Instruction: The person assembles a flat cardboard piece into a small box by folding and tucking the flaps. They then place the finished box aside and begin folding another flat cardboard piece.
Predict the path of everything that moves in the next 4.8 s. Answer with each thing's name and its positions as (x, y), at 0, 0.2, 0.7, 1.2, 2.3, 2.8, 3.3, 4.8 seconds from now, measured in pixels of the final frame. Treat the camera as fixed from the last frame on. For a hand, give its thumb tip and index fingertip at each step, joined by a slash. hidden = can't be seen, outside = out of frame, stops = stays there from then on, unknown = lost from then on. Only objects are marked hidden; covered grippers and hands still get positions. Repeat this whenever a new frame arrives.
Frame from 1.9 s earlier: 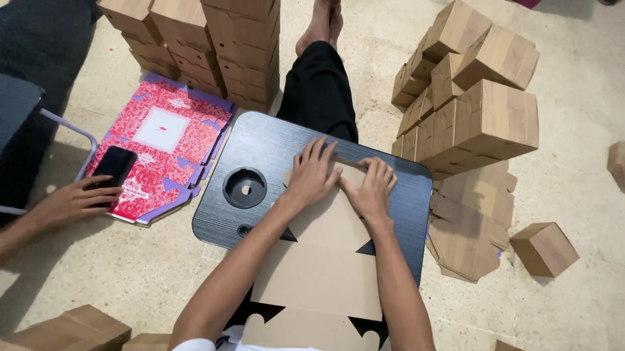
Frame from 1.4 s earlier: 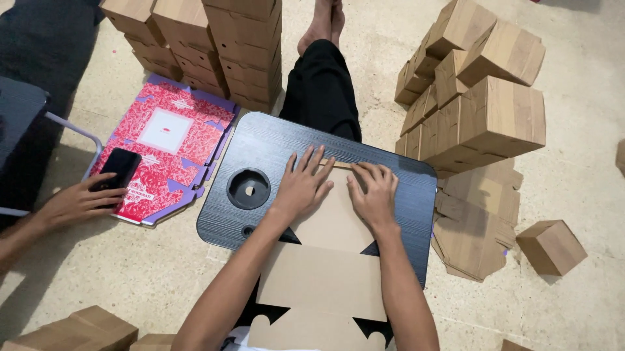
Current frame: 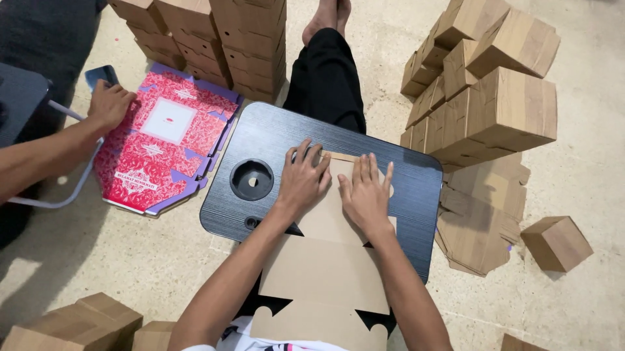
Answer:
left hand: (327, 169)/(331, 158) (327, 170)/(330, 159) (325, 166)/(326, 157) (328, 169)/(328, 158) (336, 177)/(341, 162) (345, 186)/(348, 165) (346, 186)/(351, 170) (341, 186)/(346, 179)
right hand: (338, 175)/(354, 160) (324, 171)/(330, 157) (366, 180)/(369, 164) (347, 171)/(360, 155) (395, 180)/(387, 170) (390, 183)/(388, 181) (355, 192)/(348, 177) (352, 176)/(361, 165)

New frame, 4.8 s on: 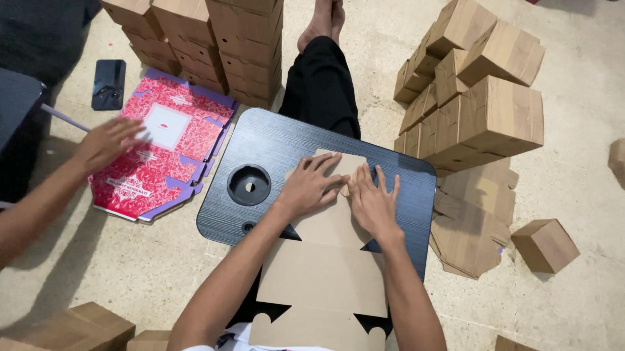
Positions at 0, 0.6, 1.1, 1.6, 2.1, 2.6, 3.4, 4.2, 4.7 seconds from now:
flat brown cardboard box blank: (324, 250) (322, 250) (324, 249) (324, 250) (328, 243) (339, 230) (339, 233) (342, 234) (343, 221)
left hand: (339, 190)/(343, 183) (299, 168)/(295, 144) (318, 170)/(317, 167) (319, 193)/(316, 164) (319, 180)/(316, 165) (304, 189)/(323, 191) (328, 209)/(329, 184) (333, 235)/(343, 188) (332, 147)/(325, 128)
right hand: (350, 180)/(358, 169) (340, 208)/(355, 182) (340, 207)/(355, 182) (341, 208)/(355, 183) (372, 196)/(391, 176) (393, 198)/(378, 199) (336, 197)/(339, 179) (393, 202)/(393, 183) (392, 202)/(394, 183)

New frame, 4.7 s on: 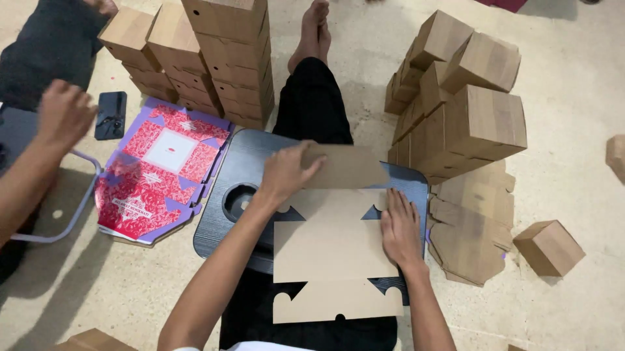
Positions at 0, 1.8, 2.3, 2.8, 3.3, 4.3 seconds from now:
left hand: (322, 160)/(315, 142) outside (355, 231)/(352, 208) (349, 224)/(351, 196) (349, 230)/(348, 201) (300, 208)/(279, 180)
right hand: (385, 210)/(386, 192) (372, 214)/(387, 190) (374, 214)/(390, 190) (366, 208)/(371, 181) (350, 206)/(358, 185) (339, 229)/(347, 204)

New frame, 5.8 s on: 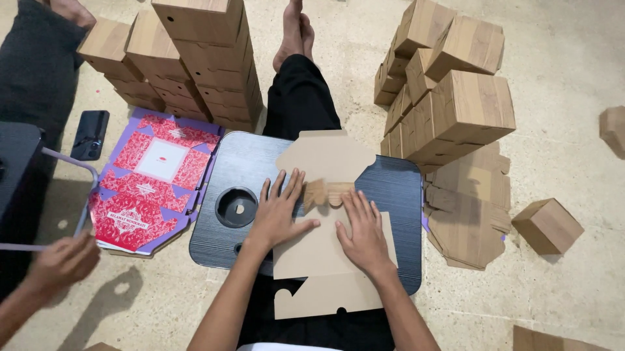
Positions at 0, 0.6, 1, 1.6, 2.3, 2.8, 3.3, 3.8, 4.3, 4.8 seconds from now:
flat brown cardboard box blank: (329, 223) (326, 217) (327, 218) (330, 216) stops
left hand: (322, 223)/(305, 175) (298, 187)/(299, 177) (293, 199)/(272, 166) (313, 228)/(297, 199) (325, 236)/(314, 196) (301, 225)/(278, 193) (304, 215)/(282, 188) (305, 208)/(284, 188) (306, 208)/(289, 190) (307, 205)/(287, 194)
right hand: (337, 221)/(339, 197) (354, 192)/(359, 206) (374, 202)/(383, 194) (381, 258)/(393, 243) (331, 261)/(337, 233) (324, 230)/(334, 201) stops

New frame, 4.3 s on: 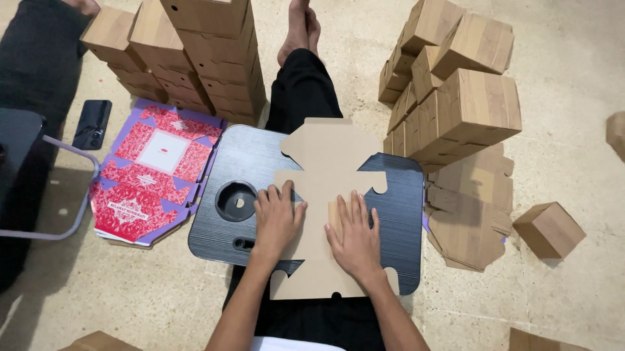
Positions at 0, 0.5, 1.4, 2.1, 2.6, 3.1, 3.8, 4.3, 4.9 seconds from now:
left hand: (305, 203)/(290, 185) (307, 201)/(287, 189) (299, 207)/(279, 197) (300, 199)/(279, 201) (311, 214)/(291, 203) (313, 214)/(299, 199) (311, 206)/(288, 187) (305, 205)/(284, 189) (309, 213)/(308, 198)

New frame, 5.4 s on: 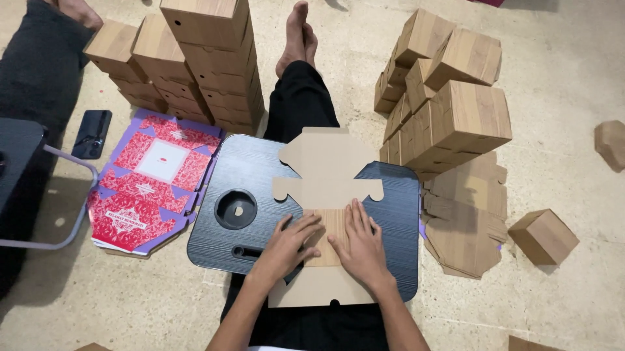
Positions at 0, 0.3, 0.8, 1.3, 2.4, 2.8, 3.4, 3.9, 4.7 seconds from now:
flat brown cardboard box blank: (328, 216) (328, 217) (329, 215) (328, 214) (329, 217) (326, 217) (330, 216) (329, 207) (325, 197)
left hand: (321, 251)/(324, 228) (326, 269)/(321, 216) (346, 270)/(339, 222) (338, 296)/(329, 260) (336, 278)/(340, 255) (311, 278)/(305, 245) (314, 315)/(302, 250) (327, 267)/(313, 254) (334, 249)/(330, 216)
right hand: (328, 234)/(345, 207) (327, 233)/(346, 207) (341, 227)/(348, 201) (335, 227)/(344, 200) (341, 236)/(368, 197) (350, 261)/(331, 254) (358, 302)/(339, 258) (352, 266)/(351, 263) (334, 247)/(334, 216)

